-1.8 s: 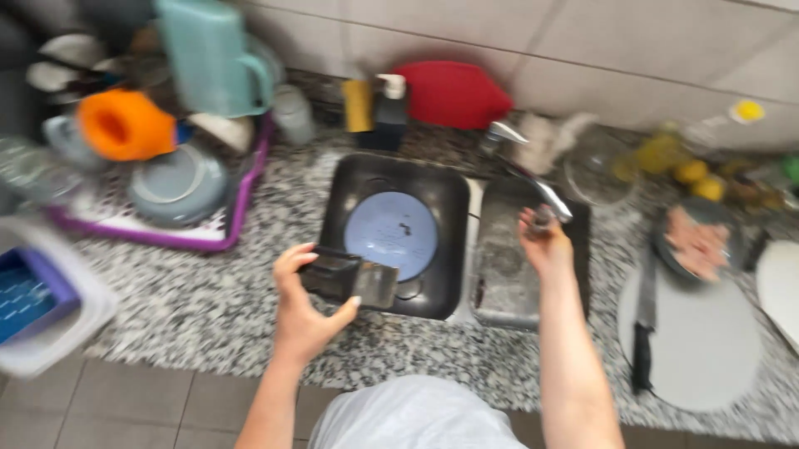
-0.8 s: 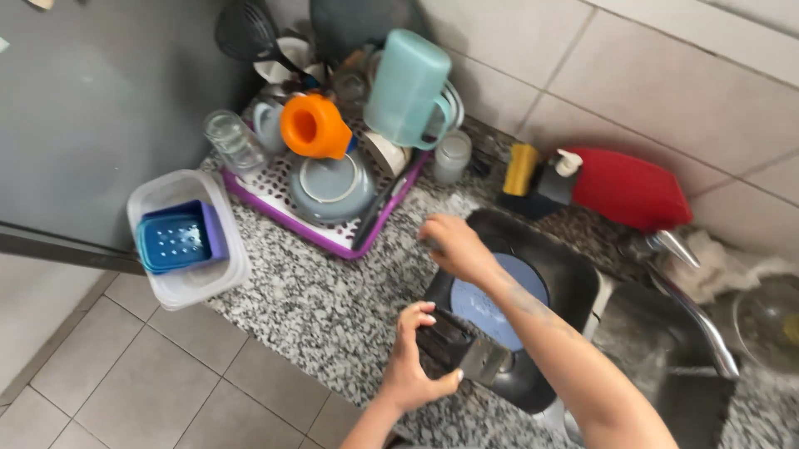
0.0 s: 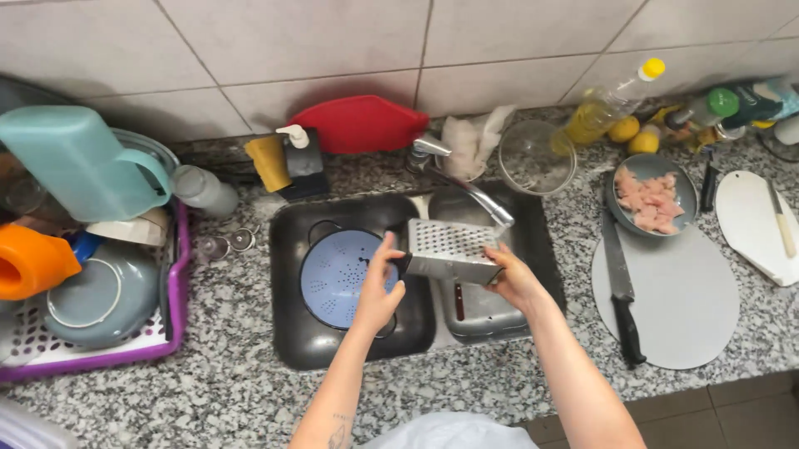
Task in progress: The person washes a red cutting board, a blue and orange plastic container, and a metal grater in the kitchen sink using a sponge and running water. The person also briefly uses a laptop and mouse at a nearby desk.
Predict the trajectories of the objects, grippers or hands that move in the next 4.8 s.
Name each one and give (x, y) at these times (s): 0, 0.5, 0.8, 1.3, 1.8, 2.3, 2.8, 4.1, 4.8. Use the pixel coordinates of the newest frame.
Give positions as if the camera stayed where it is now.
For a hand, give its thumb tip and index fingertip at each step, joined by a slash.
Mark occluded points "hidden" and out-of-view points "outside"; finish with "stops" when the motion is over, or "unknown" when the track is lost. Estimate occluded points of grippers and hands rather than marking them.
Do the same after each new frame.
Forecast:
metal box grater with black handle: (449, 251) (500, 246) (483, 261) (479, 256) (499, 245) (537, 214) (522, 217) (390, 262) (390, 262)
yellow sponge: (268, 162) (268, 162) (268, 162) (268, 162) (268, 162) (268, 162) (268, 162) (250, 155) (284, 186)
small metal tea strainer: (222, 244) (222, 244) (218, 251) (99, 286) (110, 302) stops
black soap dispenser with white pump: (303, 163) (303, 163) (303, 163) (303, 163) (303, 163) (303, 163) (303, 163) (303, 163) (318, 151)
left hand: (400, 289)/(401, 259) (261, 262)/(245, 245) (221, 256)/(215, 245) (124, 296)/(83, 295) (408, 250)/(390, 233) (450, 237)/(440, 239) (444, 239)/(433, 241) (254, 167)/(229, 154) (273, 196)/(264, 180)
right hand: (483, 247)/(491, 242) (535, 267)/(534, 256) (526, 278)/(527, 268) (519, 281)/(521, 271) (532, 267)/(528, 261) (457, 241)/(458, 223) (453, 229)/(459, 207) (377, 227)/(378, 208) (324, 156)/(324, 131)

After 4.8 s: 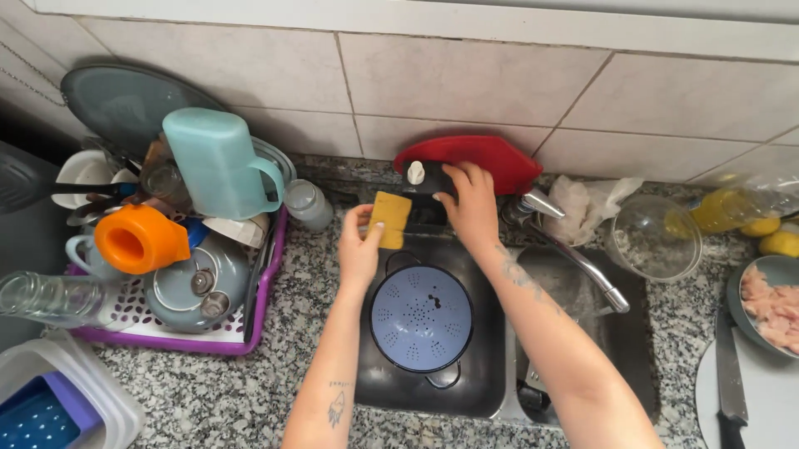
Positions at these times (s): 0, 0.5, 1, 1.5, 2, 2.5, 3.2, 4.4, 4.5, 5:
metal box grater with black handle: (537, 380) (537, 380) (537, 380) (616, 379) (605, 357) (642, 326) (644, 351) (627, 327) (625, 331) (671, 347)
yellow sponge: (390, 220) (410, 211) (458, 258) (557, 336) (615, 348) (601, 333) (580, 311) (564, 350) (582, 349) (595, 320)
left hand: (378, 227)/(372, 210) (390, 188)/(412, 171) (390, 223)/(410, 191) (554, 387)/(544, 350) (556, 320)/(544, 315) (557, 322)/(553, 316) (546, 305)/(562, 315) (528, 307)/(534, 315) (524, 309)/(531, 318) (552, 307)/(556, 318)
right hand: (437, 199)/(443, 174) (420, 192)/(428, 195) (464, 244)/(465, 237) (567, 289)/(559, 295) (614, 331)/(617, 334) (598, 318)/(595, 305) (585, 316)/(585, 313) (573, 346)/(572, 346) (585, 343)/(584, 342) (604, 311)/(605, 308)

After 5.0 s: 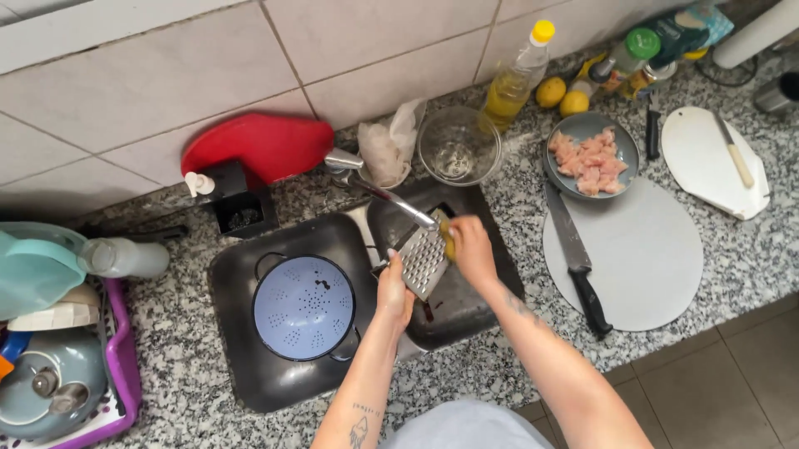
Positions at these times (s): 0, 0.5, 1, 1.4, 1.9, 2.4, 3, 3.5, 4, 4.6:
metal box grater with black handle: (422, 256) (423, 260) (445, 248) (423, 256) (427, 253) (425, 249) (412, 255) (407, 248) (456, 233) (397, 239)
yellow sponge: (447, 239) (452, 238) (457, 236) (461, 235) (481, 235) (449, 231) (419, 241) (445, 254) (472, 268) (472, 268)
left hand: (393, 247)/(411, 253) (402, 257)/(416, 261) (437, 271)/(442, 271) (432, 289)/(427, 285) (395, 255)/(406, 251) (435, 270)/(436, 276) (435, 271)/(438, 261) (411, 274)/(414, 263) (406, 255)/(406, 253) (390, 237)/(400, 251)
right hand: (450, 228)/(451, 225) (441, 227)/(446, 226) (416, 251)/(423, 250) (466, 205)/(469, 212) (463, 221)/(482, 220) (447, 234)/(451, 220) (413, 233)/(420, 224) (463, 226)/(468, 227) (489, 221)/(511, 195) (406, 253)/(419, 227)

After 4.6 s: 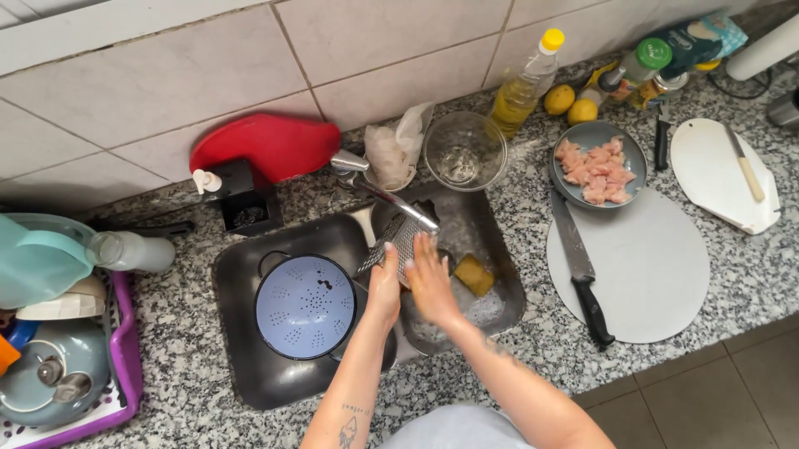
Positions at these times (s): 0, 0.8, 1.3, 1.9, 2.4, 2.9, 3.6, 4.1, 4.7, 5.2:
metal box grater with black handle: (399, 243) (426, 253) (461, 251) (441, 254) (455, 261) (453, 272) (452, 280) (447, 266) (443, 272) (428, 268)
left hand: (392, 241)/(402, 255) (406, 223)/(406, 247) (462, 246)/(447, 211) (432, 246)/(428, 224) (421, 248)/(422, 240) (424, 266)/(418, 240) (436, 278)/(409, 239) (444, 270)/(410, 236) (433, 232)/(425, 235) (417, 235)/(395, 242)
right hand: (407, 257)/(421, 232) (427, 268)/(437, 231) (462, 280)/(476, 245) (445, 283)/(456, 243) (468, 297)/(479, 258) (476, 304)/(482, 265) (461, 308)/(455, 268) (434, 284)/(471, 232) (426, 283)/(458, 232) (433, 245)/(429, 231)

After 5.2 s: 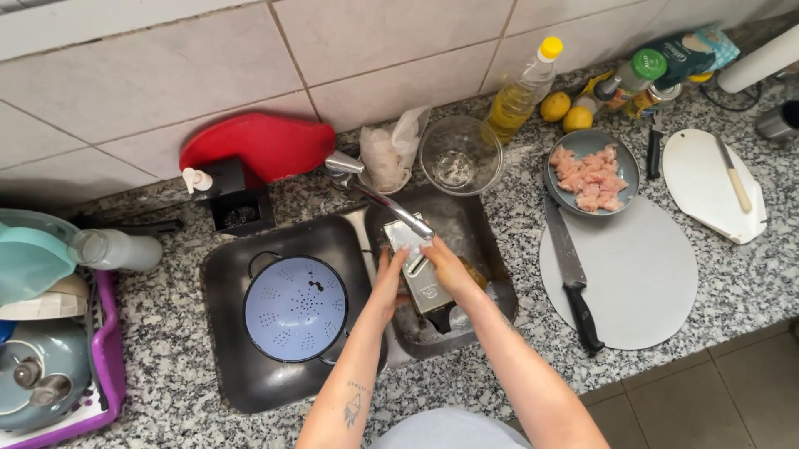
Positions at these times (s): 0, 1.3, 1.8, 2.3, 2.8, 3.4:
metal box grater with black handle: (421, 272) (445, 257) (436, 239) (447, 283) (252, 310) (161, 209)
yellow sponge: (474, 276) (474, 276) (474, 276) (474, 276) (474, 276) (456, 275)
left hand: (410, 239)/(388, 245) (421, 287)/(414, 242) (394, 284)/(390, 243) (417, 341)/(373, 301) (270, 346)/(209, 301) (174, 233)/(112, 185)
right hand: (426, 249)/(422, 235) (439, 290)/(464, 246) (429, 274)/(457, 229) (485, 278)/(481, 282) (372, 295)/(337, 322) (451, 282)/(446, 273)

